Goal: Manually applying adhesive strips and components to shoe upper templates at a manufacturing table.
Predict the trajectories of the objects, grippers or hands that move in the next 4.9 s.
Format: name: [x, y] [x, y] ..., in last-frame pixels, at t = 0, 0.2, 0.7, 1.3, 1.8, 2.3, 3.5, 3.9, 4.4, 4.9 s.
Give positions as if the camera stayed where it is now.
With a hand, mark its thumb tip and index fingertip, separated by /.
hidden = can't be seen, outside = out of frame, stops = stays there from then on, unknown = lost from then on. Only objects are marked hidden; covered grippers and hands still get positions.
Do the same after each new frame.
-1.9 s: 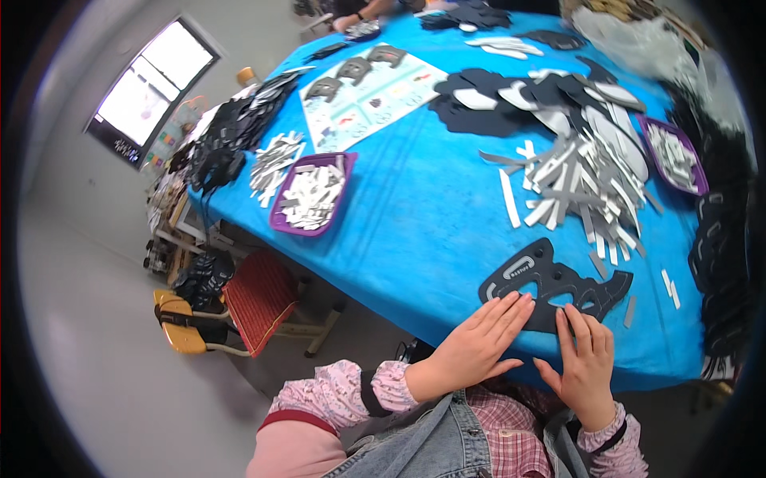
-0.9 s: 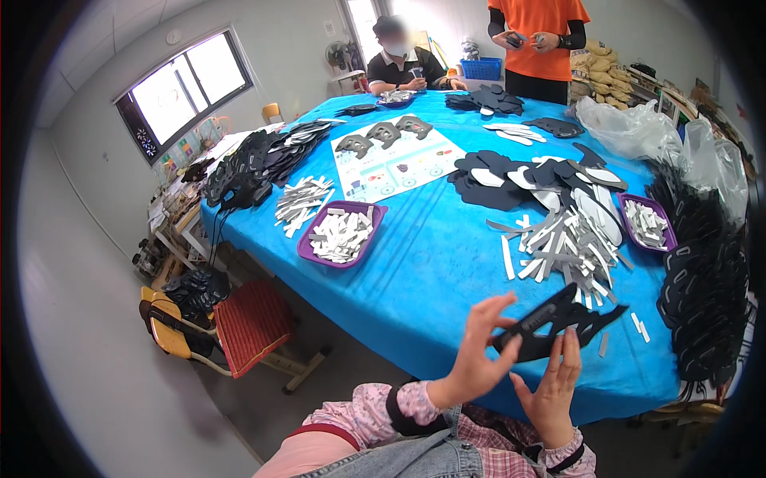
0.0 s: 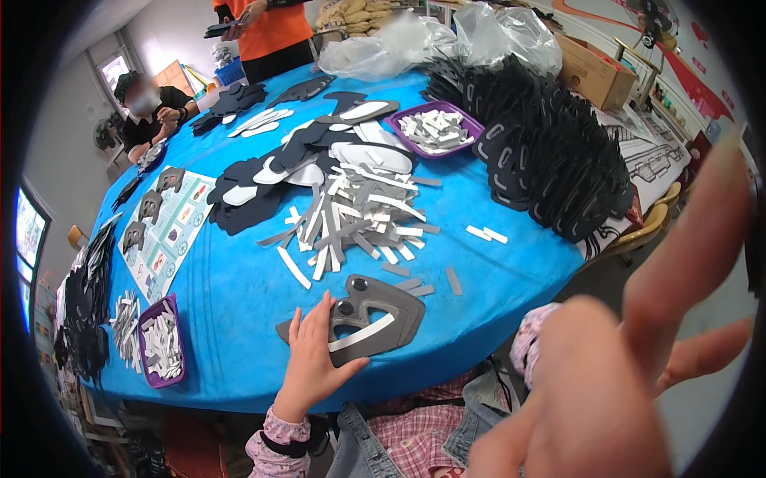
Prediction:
white and grey oval pad: hidden hidden hidden hidden hidden hidden hidden hidden [251, 233] [396, 236]
bunch of black and white oval pads: [254, 185] [254, 185] [254, 185] [254, 185] [245, 186] [260, 182] [309, 157] stops
left hand: [366, 364]/[326, 296] [334, 342]/[317, 281] [271, 193]/[262, 161] [251, 216]/[240, 184] [223, 172]/[203, 174] [244, 176]/[227, 176] [285, 159]/[274, 146] [243, 246]/[228, 220] [241, 240]/[250, 217] [368, 342]/[328, 273]
right hand: [708, 287]/[598, 121] [707, 305]/[586, 132] [703, 280]/[574, 147] [540, 230]/[483, 213] [494, 244]/[459, 236] [496, 249]/[467, 238] [482, 249]/[454, 237] [480, 244]/[453, 234] [471, 249]/[448, 239] [453, 256]/[450, 236]

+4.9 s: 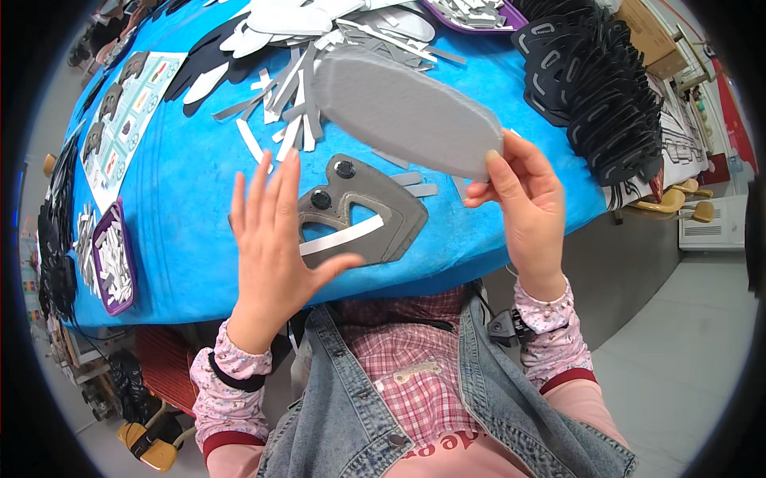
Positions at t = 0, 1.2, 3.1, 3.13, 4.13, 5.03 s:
black and grey shoe upper: [353, 217] [354, 231] [356, 233] [355, 232] [362, 232] [355, 235]
white and grey oval pad: [407, 114] [350, 248] [355, 248] [354, 247] [347, 253] [355, 249]
left hand: [346, 252]/[300, 158] [309, 292]/[282, 237] [310, 279]/[286, 248] [309, 280]/[285, 249] [301, 278]/[278, 231] [314, 283]/[295, 255]
right hand: [486, 161]/[483, 131] [416, 263]/[406, 216] [418, 297]/[421, 226] [417, 298]/[419, 227] [447, 249]/[431, 220] [416, 303]/[418, 234]

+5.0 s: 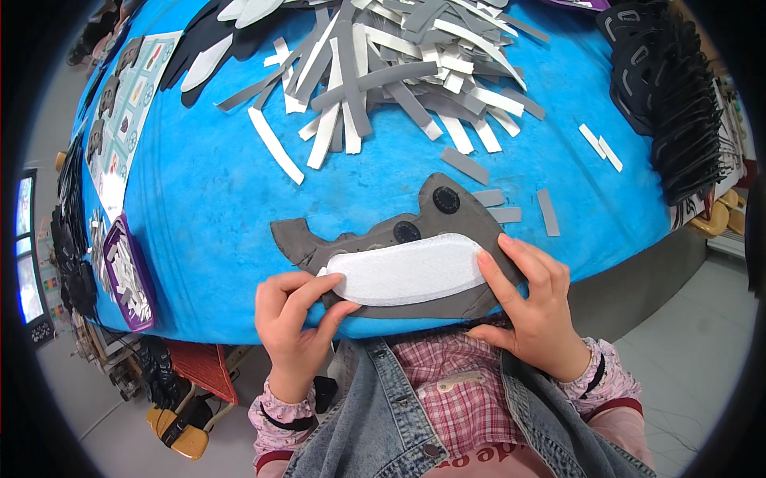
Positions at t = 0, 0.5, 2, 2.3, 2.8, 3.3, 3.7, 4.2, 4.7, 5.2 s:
black and grey shoe upper: [405, 253] [405, 252] [403, 250] [394, 249] [395, 264] [366, 443] outside outside outside [423, 475]
white and grey oval pad: [405, 270] [406, 269] [406, 261] [397, 257] [395, 266] [403, 315] [414, 382] outside outside outside
left hand: [354, 305]/[332, 277] [354, 300]/[329, 270] [428, 331]/[405, 261] [386, 317]/[358, 262] [383, 304]/[371, 269] [358, 432]/[337, 391] [368, 439]/[355, 403] [426, 471]/outside [370, 471]/[356, 463] [349, 472]/[343, 457]
right hand: [469, 331]/[480, 258] [468, 331]/[481, 258] [474, 321]/[484, 250] [464, 308]/[480, 247] [453, 304]/[463, 261] outside/[396, 408] outside outside outside/[445, 475] outside/[453, 462]

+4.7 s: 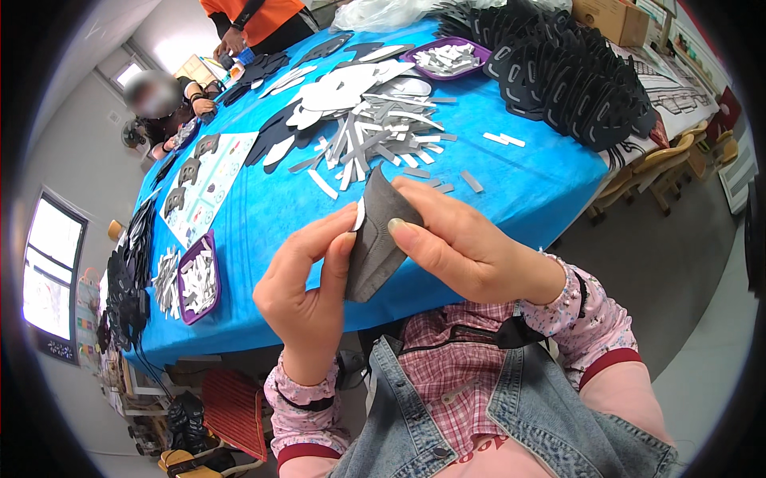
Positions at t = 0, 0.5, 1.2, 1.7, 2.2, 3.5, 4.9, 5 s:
black and grey shoe upper: [381, 237] [379, 239] [418, 242] [422, 252] [419, 246] [603, 137] [610, 113] [612, 112]
left hand: [348, 232]/[341, 219] [336, 229]/[336, 229] [372, 265]/[382, 233] [393, 268]/[381, 257] [362, 281]/[356, 269] [343, 277]/[331, 239] [443, 243]/[414, 172] [431, 239]/[403, 171]
right hand: [400, 236]/[386, 221] [395, 236]/[398, 235] [455, 254]/[455, 182] [438, 246]/[440, 231] [453, 239]/[453, 221] [590, 145]/[613, 138] [615, 111]/[626, 102] [619, 117]/[629, 106]

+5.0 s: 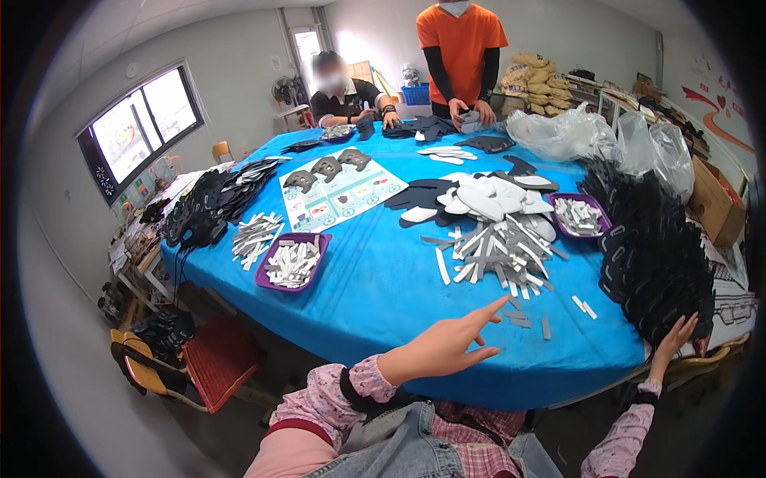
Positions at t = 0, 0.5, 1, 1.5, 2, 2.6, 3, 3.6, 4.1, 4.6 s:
printed cardboard sheet: [337, 188] [337, 188] [337, 188] [337, 188] [337, 188] [346, 190] [345, 182] [360, 157] [373, 176] [371, 180]
black and grey shoe upper: [299, 180] [299, 180] [299, 180] [299, 180] [299, 180] [306, 179] [301, 178] [297, 183] [319, 205] [319, 208]
left hand: [492, 351]/[503, 294] [469, 325]/[477, 280] [425, 312]/[424, 293] [431, 200]/[429, 190] [348, 214]/[336, 201] [308, 233]/[302, 232] [294, 206]/[296, 209] [361, 171]/[334, 168] [379, 186]/[379, 184] [311, 224]/[292, 208]
right hand: [681, 318]/[695, 310] [678, 320]/[689, 309] [684, 334]/[695, 329] [616, 330]/[627, 299] [544, 338]/[551, 315] [544, 339]/[554, 317] stops

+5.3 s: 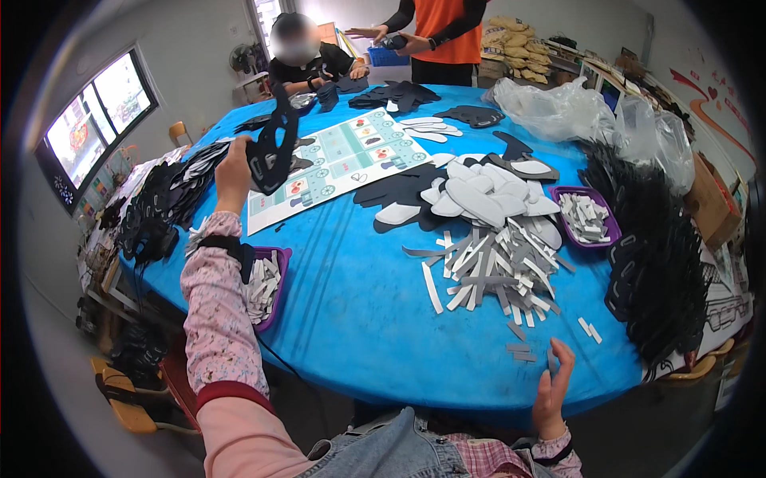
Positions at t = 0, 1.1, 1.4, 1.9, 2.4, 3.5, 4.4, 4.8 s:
black and grey shoe upper: [273, 146] [566, 318] [453, 300] [476, 313] [492, 325] [496, 342] [479, 344] [480, 344]
short grey adhesive strip: [524, 357] [522, 354] [521, 353] [511, 373] hidden [505, 363] [497, 367] [498, 366]
left hand: [241, 153]/[245, 138] [445, 324]/[450, 315] [395, 327]/[390, 302] [442, 356]/[449, 359] [459, 363]/[466, 354] [444, 376]/[442, 371] [431, 375]/[429, 372] [432, 375]/[429, 371]
right hand: [544, 369]/[554, 341] [529, 337]/[533, 331] [529, 362]/[536, 351] [522, 379]/[529, 368] [524, 376]/[534, 361] [526, 366]/[528, 366] [519, 372]/[528, 371] [519, 372]/[527, 367]

